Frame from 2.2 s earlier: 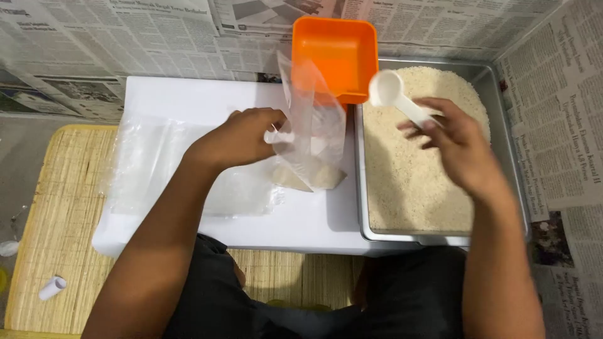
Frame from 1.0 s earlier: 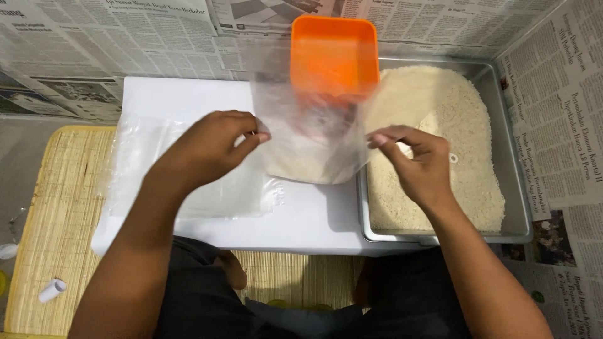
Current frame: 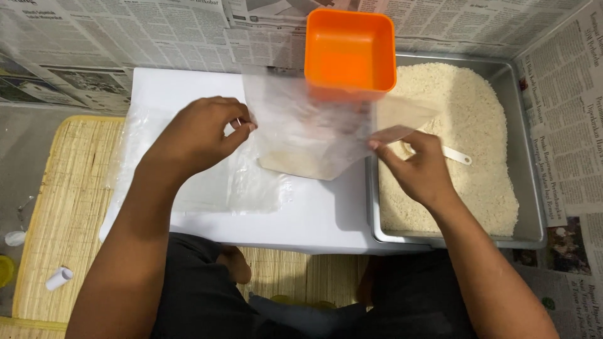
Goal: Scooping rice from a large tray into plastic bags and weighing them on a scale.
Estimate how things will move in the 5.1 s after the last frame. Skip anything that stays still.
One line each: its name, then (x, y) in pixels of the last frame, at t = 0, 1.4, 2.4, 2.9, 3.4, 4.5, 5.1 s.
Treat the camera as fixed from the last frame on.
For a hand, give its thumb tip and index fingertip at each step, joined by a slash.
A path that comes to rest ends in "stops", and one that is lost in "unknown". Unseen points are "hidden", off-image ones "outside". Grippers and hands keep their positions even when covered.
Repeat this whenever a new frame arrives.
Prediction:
clear plastic bag with rice: (311, 130) (311, 137) (307, 157) (306, 155) (295, 147) (303, 140) (299, 128)
left hand: (247, 126)/(247, 126) (280, 90)/(284, 86) (308, 127)/(269, 135) (292, 167)/(281, 141) (293, 117)/(291, 111) (292, 98)/(296, 95) (239, 107)/(277, 60)
right hand: (370, 147)/(369, 142) (391, 134)/(412, 115) unknown

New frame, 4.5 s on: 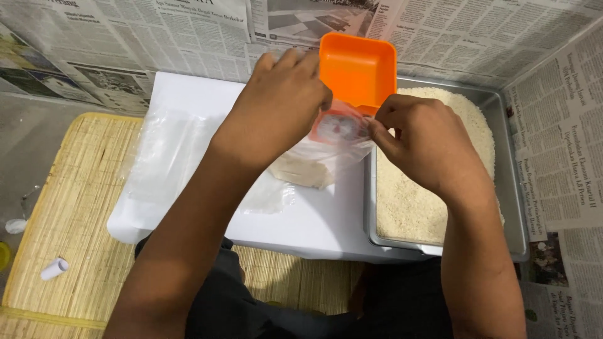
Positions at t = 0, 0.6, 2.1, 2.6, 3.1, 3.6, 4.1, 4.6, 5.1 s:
white plastic measuring scoop: (431, 160) (431, 160) (431, 160) (431, 160) (434, 162) (435, 155) (435, 153) (461, 141) (446, 146)
clear plastic bag with rice: (316, 146) (314, 134) (338, 137) (338, 133) (339, 134) (311, 127) stops
left hand: (315, 105)/(317, 103) (270, 109)/(306, 70) (338, 124)/(332, 132) (350, 134)/(345, 141) (344, 117)/(367, 102) (406, 190)/(424, 175) (379, 196)/(381, 168) stops
right hand: (373, 128)/(383, 133) (373, 150)/(360, 97) (372, 110)/(368, 102) (423, 131)/(423, 118) (448, 177)/(447, 163) (448, 169)/(444, 161) (445, 162)/(439, 163) (460, 154)/(464, 149) (454, 153)/(451, 149)

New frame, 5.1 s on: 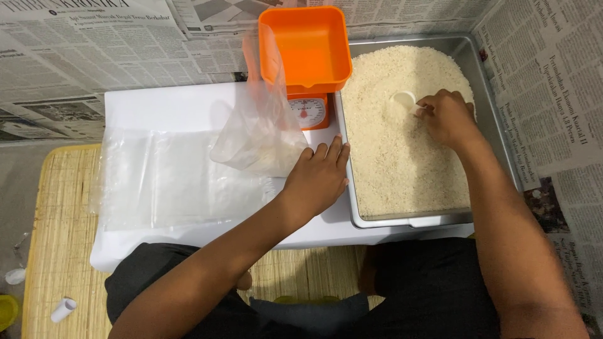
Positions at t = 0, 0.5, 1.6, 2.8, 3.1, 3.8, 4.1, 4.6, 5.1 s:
white plastic measuring scoop: (413, 107) (434, 79) (265, 66) (410, 68) (414, 108) (420, 97) (407, 61) (301, 50) (228, 74)
left hand: (344, 178)/(345, 146) (353, 184)/(350, 172) (198, 82)/(191, 83) (347, 150)/(353, 144) (350, 174)/(348, 142) (347, 179)/(347, 154) (358, 169)/(353, 162) (221, 96)/(209, 102) (190, 86)/(187, 92)
right hand: (423, 112)/(420, 108) (449, 76)/(440, 89) (302, 85)/(285, 55) (422, 81)/(428, 73) (429, 119)/(427, 107) (433, 99)/(428, 107) (436, 75)/(423, 66) (340, 70)/(320, 46) (273, 98)/(255, 64)

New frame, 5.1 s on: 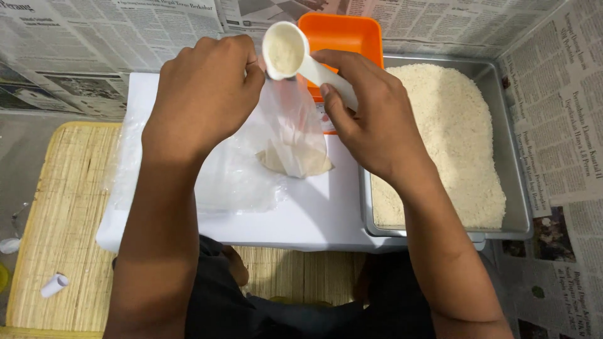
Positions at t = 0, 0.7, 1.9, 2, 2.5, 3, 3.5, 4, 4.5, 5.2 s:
white plastic measuring scoop: (305, 64) (344, 66) (454, 107) (448, 122) (425, 133) (441, 79) (340, 51) (318, 52) (315, 69) (344, 64)
left hand: (247, 72)/(241, 77) (231, 67)/(223, 68) (385, 175)/(387, 146) (374, 176)/(372, 143) (364, 175)/(363, 147) (364, 109)/(343, 117) (270, 82)/(265, 86) (278, 86)/(261, 99) (256, 82)/(250, 95) (240, 76)/(230, 92)
right hand: (331, 95)/(321, 59) (372, 92)/(359, 64) (465, 123)/(467, 118) (464, 133)/(464, 128) (446, 141)/(438, 150) (468, 97)/(455, 88) (369, 86)/(355, 60) (342, 87)/(330, 53) (337, 101)/(334, 63) (372, 92)/(360, 62)

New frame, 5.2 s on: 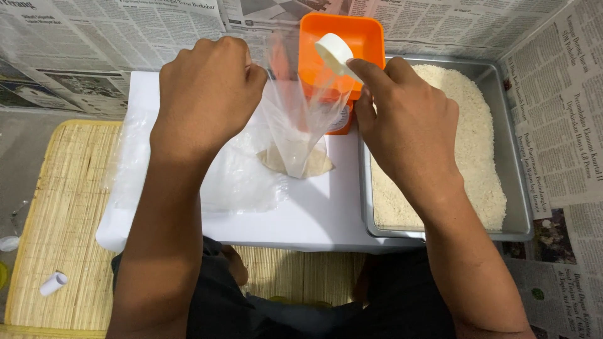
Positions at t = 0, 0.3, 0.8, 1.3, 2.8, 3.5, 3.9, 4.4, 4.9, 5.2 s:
white plastic measuring scoop: (346, 63) (350, 55) (306, 63) (384, 20) (429, 126) (459, 72) (393, 40) (349, 48) (341, 52) (336, 51)
clear plastic bag with rice: (297, 118) (297, 118) (294, 125) (300, 104) (296, 103) (296, 103) (296, 103) (299, 117) stops
left hand: (241, 75)/(230, 91) (239, 77)/(231, 88) (260, 76)/(264, 68) (235, 62)/(247, 36) (377, 177)/(376, 146) (404, 114)/(413, 108) (290, 66)/(289, 55) (280, 75)/(265, 62) (278, 75)/(262, 55) (282, 74)/(265, 56)
right hand: (375, 91)/(362, 61) (383, 81)/(381, 68) (330, 92)/(325, 86) (385, 52)/(395, 49) (439, 133)/(443, 134) (481, 88)/(471, 93) (424, 76)/(406, 60) (378, 79)/(369, 66) stops

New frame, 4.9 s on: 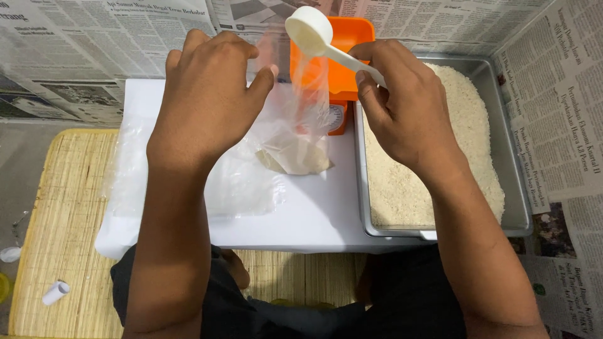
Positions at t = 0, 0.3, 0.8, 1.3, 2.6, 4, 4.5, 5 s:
white plastic measuring scoop: (329, 50) (324, 50) (448, 104) (420, 142) (342, 56) (446, 127) (424, 145) (442, 115)
clear plastic bag with rice: (292, 118) (293, 118) (288, 111) (288, 111) (286, 93) (289, 111) stops
left hand: (267, 75)/(250, 56) (271, 74)/(254, 57) (384, 184)/(399, 154) (361, 192)/(365, 159) (325, 131)/(313, 92) (371, 205)/(373, 170) (372, 195)/(372, 163) (375, 198)/(385, 170)
right hand: (366, 79)/(356, 59) (366, 77)/(357, 61) (471, 123)/(468, 113) (432, 158)/(430, 150) (368, 93)/(361, 80) (465, 136)/(459, 135) (443, 156)/(432, 155) (460, 136)/(446, 128)

